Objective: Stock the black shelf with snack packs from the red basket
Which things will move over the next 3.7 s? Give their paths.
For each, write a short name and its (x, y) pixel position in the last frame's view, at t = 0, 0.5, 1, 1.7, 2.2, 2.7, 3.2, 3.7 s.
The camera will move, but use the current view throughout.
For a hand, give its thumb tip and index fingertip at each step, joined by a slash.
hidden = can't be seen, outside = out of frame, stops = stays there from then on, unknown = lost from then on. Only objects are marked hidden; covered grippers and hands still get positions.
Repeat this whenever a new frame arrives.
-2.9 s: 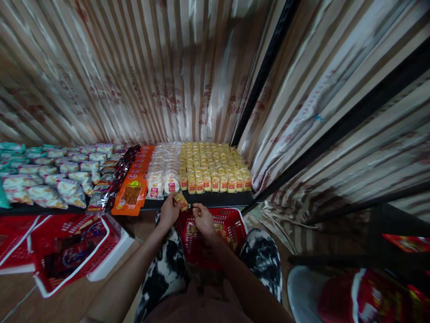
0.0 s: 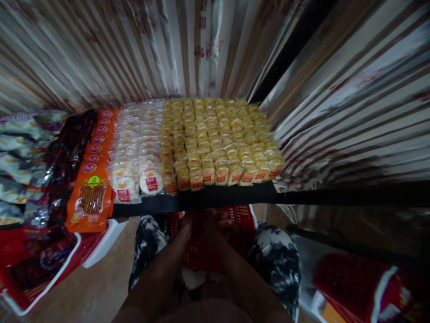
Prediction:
yellow snack pack with red label: hidden hidden (189, 223) (198, 227) (211, 195) (207, 181) stops

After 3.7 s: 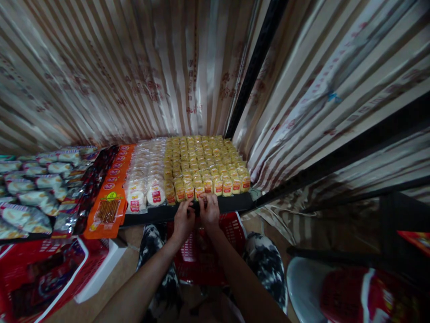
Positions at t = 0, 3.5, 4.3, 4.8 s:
left hand: (190, 211)/(194, 199) (204, 237)/(202, 227) (206, 235)/(205, 231) (208, 228)/(211, 219)
right hand: (202, 198)/(200, 198) (222, 233)/(216, 236) unknown

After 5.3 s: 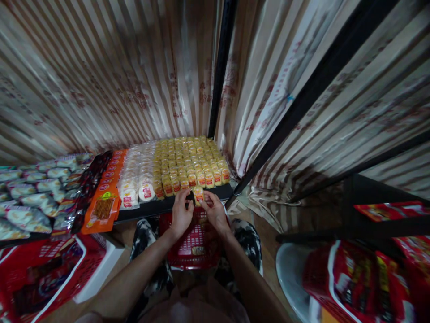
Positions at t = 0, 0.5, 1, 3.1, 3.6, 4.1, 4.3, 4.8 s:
yellow snack pack with red label: (199, 195) (194, 184) stops
right hand: (201, 200)/(201, 193) (197, 190)/(198, 185) (196, 189)/(197, 187) unknown

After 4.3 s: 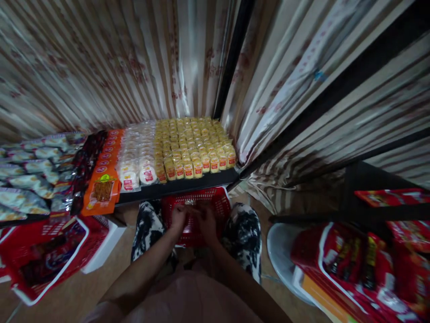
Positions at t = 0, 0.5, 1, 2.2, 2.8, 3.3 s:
yellow snack pack with red label: (192, 210) (197, 209) (211, 200) (209, 169) stops
left hand: (187, 207)/(184, 209) (192, 208)/(188, 199) (205, 200)/(208, 191) (208, 170)/(212, 162) (205, 185)/(209, 174) (202, 186)/(209, 175)
right hand: (198, 213)/(199, 209) (206, 214)/(205, 212) (217, 208)/(217, 200) (211, 184)/(210, 173) (212, 183)/(210, 172) (218, 179)/(216, 165)

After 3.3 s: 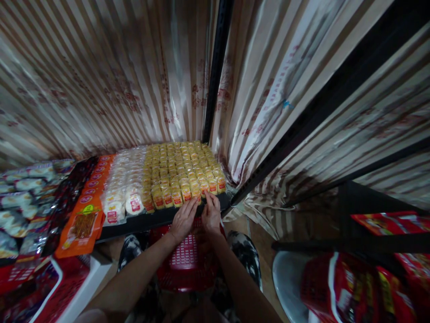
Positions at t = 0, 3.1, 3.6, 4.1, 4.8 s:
yellow snack pack with red label: hidden hidden hidden (193, 244) (197, 221)

